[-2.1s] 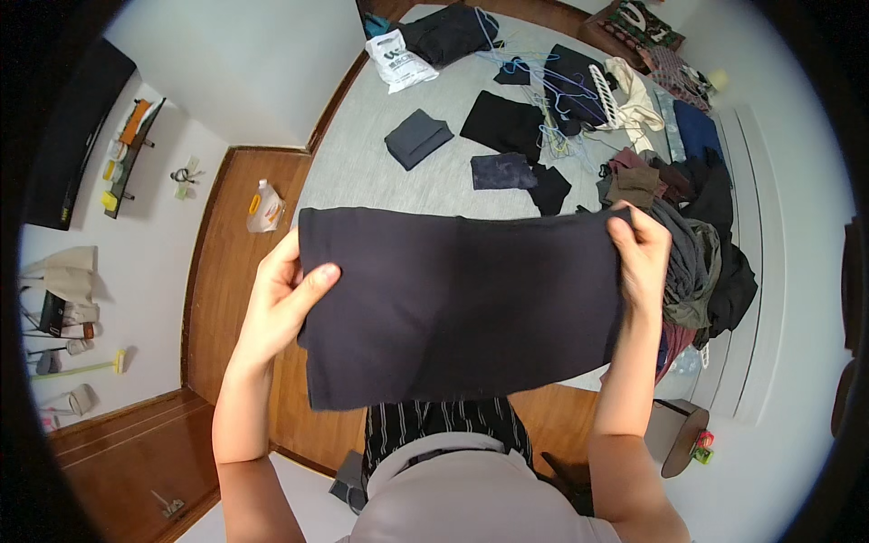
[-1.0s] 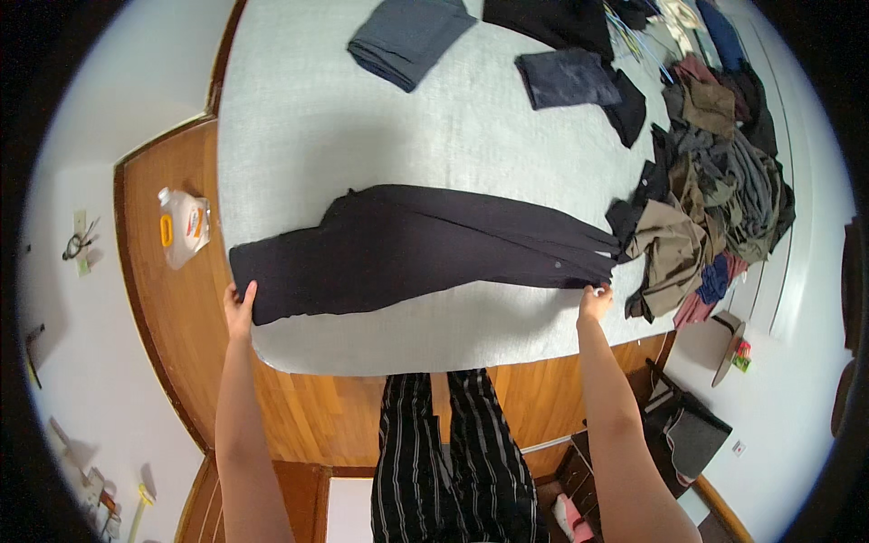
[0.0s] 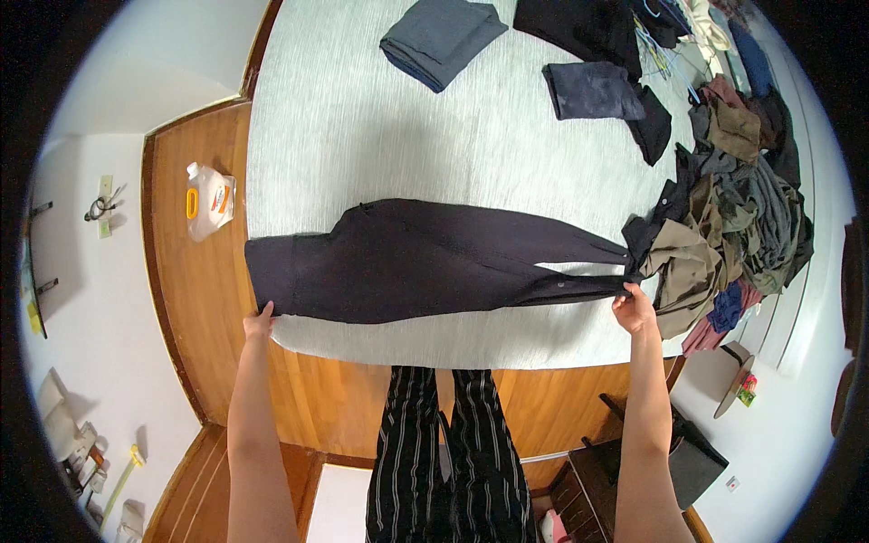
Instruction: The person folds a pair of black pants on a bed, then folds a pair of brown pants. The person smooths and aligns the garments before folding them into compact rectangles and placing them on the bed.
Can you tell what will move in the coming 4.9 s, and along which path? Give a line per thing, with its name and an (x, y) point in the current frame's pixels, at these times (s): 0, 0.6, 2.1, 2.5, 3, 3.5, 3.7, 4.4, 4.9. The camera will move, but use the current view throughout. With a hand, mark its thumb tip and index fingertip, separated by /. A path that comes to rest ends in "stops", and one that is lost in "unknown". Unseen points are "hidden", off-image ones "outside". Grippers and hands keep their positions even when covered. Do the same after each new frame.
black pants: (428, 255) (371, 179) (394, 175) (381, 183) stops
left hand: (272, 300)/(266, 309) (253, 177)/(229, 168) (284, 251)/(292, 258) (269, 260)/(276, 255) (284, 269)/(287, 276) (346, 271)/(340, 277) (347, 274)/(336, 277) (431, 261)/(427, 256) (428, 266)/(426, 259)
right hand: (624, 282)/(627, 286) (650, 181)/(643, 186) (612, 247)/(613, 261) (675, 227)/(668, 236) (632, 263)/(627, 265) (605, 257)/(611, 262) (613, 253)/(615, 263) (603, 255)/(607, 265) (636, 232)/(634, 244)

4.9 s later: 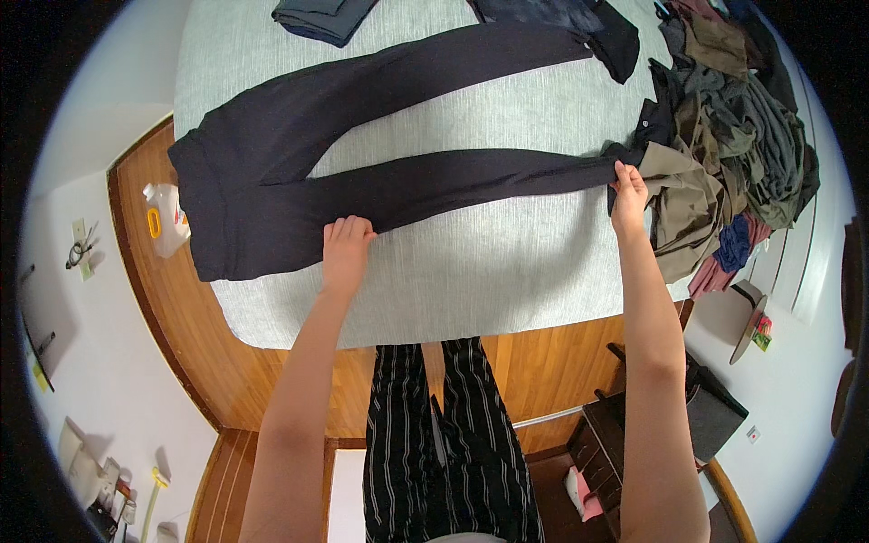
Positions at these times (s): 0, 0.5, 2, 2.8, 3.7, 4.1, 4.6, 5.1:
black pants: (303, 157) (304, 156) (313, 159) (301, 165) (307, 171) (306, 178) (298, 170) (339, 164)
left hand: (373, 235)/(368, 228) (377, 240)/(377, 235) (349, 258)/(341, 243) (233, 281)/(233, 290) (206, 150)/(197, 127) (215, 145)/(210, 140) (183, 156)/(178, 154) (141, 230)/(143, 227)
right hand: (618, 160)/(617, 174) (604, 186)/(602, 184) (618, 219)/(616, 220) (600, 183)/(609, 184) (592, 67)/(598, 72) (604, 120)/(609, 116) (584, 86)/(587, 78) (665, 143)/(667, 149)

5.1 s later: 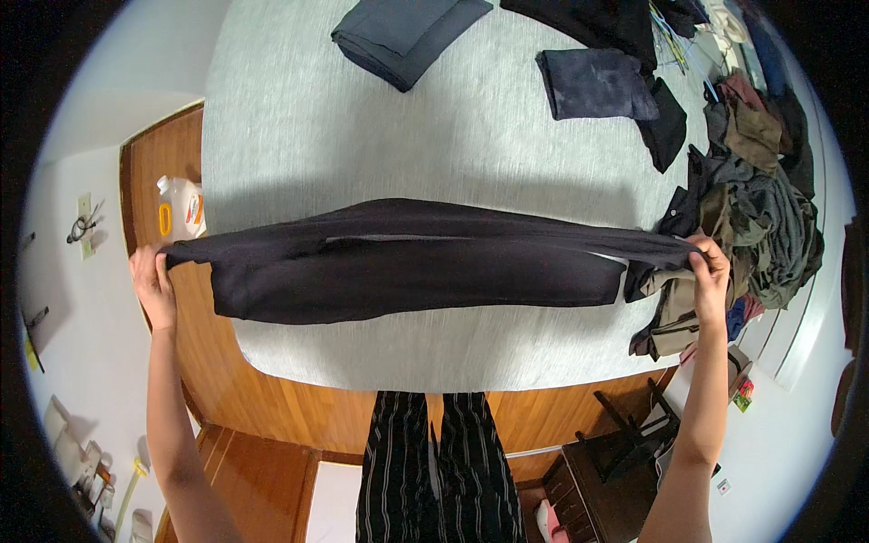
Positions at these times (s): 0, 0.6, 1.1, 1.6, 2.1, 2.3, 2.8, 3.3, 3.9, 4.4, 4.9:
black pants: (401, 251) (352, 262) (391, 266) (400, 264) (410, 262) (413, 262) (413, 264) (420, 260) (421, 261) (423, 268) (406, 268)
left hand: (158, 251)/(159, 247) (186, 233)/(185, 220) (257, 321)/(247, 311) (221, 300)/(230, 304) (217, 297)/(229, 298) (215, 297)/(229, 291) (203, 311)/(221, 301) (216, 297)/(227, 293) (225, 300)/(231, 299) (210, 300)/(222, 295) (214, 296)/(225, 287)
right hand: (690, 251)/(690, 256) (672, 215)/(670, 212) (630, 281)/(631, 276) (587, 308)/(604, 288) (608, 280)/(610, 287) (607, 276)/(609, 283) (624, 269)/(623, 271) (612, 292)/(614, 285) (615, 277)/(613, 284) (629, 292)/(627, 295) (605, 285)/(597, 286)

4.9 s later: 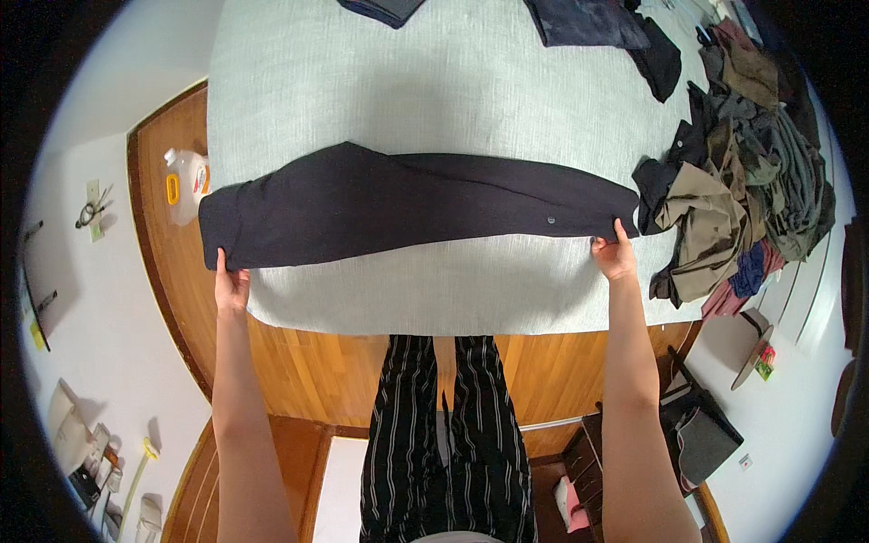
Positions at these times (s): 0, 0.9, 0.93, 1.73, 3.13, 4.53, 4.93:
black pants: (407, 201) (384, 165) (387, 171) (385, 188) (371, 180) (420, 179) (421, 180)
left hand: (218, 249)/(229, 243) (158, 239)/(170, 227) (176, 240)/(187, 233) (232, 225)/(238, 227) (251, 236)/(240, 230) (288, 159)/(287, 149) (291, 162)/(293, 149)
right hand: (616, 220)/(608, 221) (706, 185)/(693, 189) (697, 190)/(683, 195) (399, 144)/(407, 133) (341, 112)/(341, 101) (605, 198)/(612, 185) (613, 195)/(625, 192)

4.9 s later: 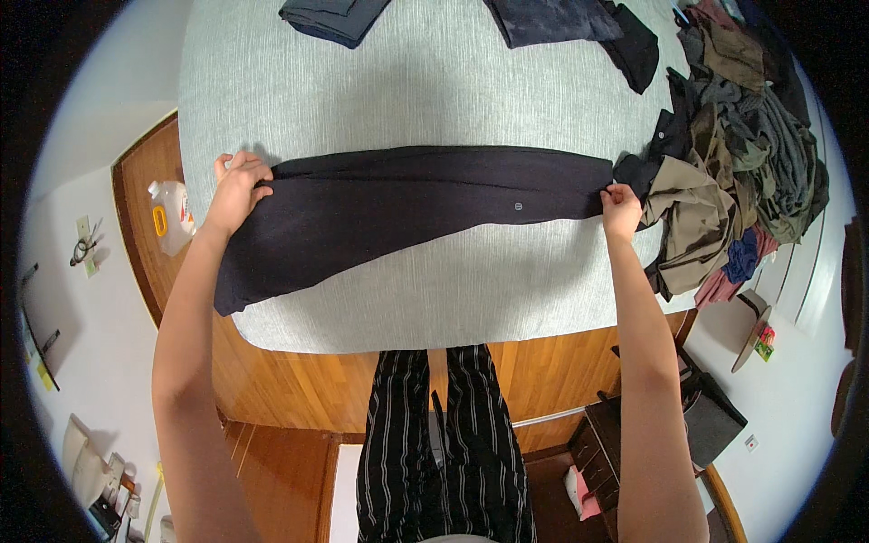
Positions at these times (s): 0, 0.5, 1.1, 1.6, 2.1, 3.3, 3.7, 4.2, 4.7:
black pants: (396, 198) (398, 198) (396, 197) (392, 202) (382, 203) (384, 204) (382, 206) (380, 216) (393, 211)
left hand: (266, 192)/(266, 179) (273, 190)/(267, 186) (250, 182)/(253, 178) (337, 209)/(345, 189) (396, 245)/(380, 243) (383, 254)/(392, 244) (395, 261)/(385, 245) (268, 209)/(270, 198) (270, 189)/(265, 180)
right hand: (598, 194)/(610, 190) (615, 175)/(617, 183) (622, 282)/(626, 294) (604, 231)/(601, 236) (618, 205)/(621, 211) (616, 187)/(618, 195) (605, 196)/(614, 197) (544, 316)/(547, 299) (605, 274)/(595, 278)

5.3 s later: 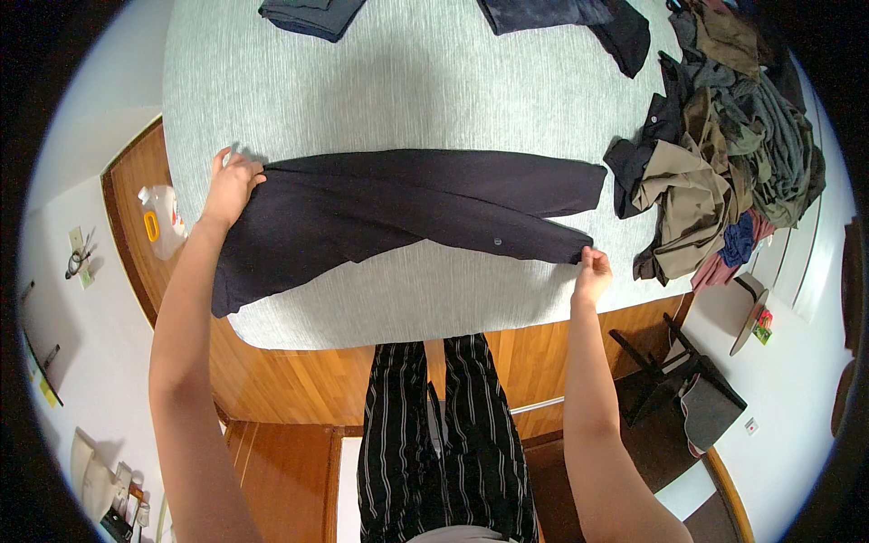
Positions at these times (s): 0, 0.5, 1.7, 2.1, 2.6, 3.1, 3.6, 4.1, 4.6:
left hand: (262, 178)/(256, 174) (255, 169)/(251, 162) (320, 255)/(316, 253) (317, 255)/(313, 254) (318, 253)/(314, 251) (320, 257)/(316, 254) (325, 259)/(320, 256) (326, 265)/(325, 260) (346, 261)/(344, 257)
right hand: (588, 246)/(586, 254) (625, 182)/(623, 183) (556, 189)/(547, 195) (579, 177)/(584, 185) (586, 174)/(593, 183) (635, 180)/(635, 182) (628, 171)/(627, 179) (633, 171)/(634, 173) (600, 184)/(608, 180)

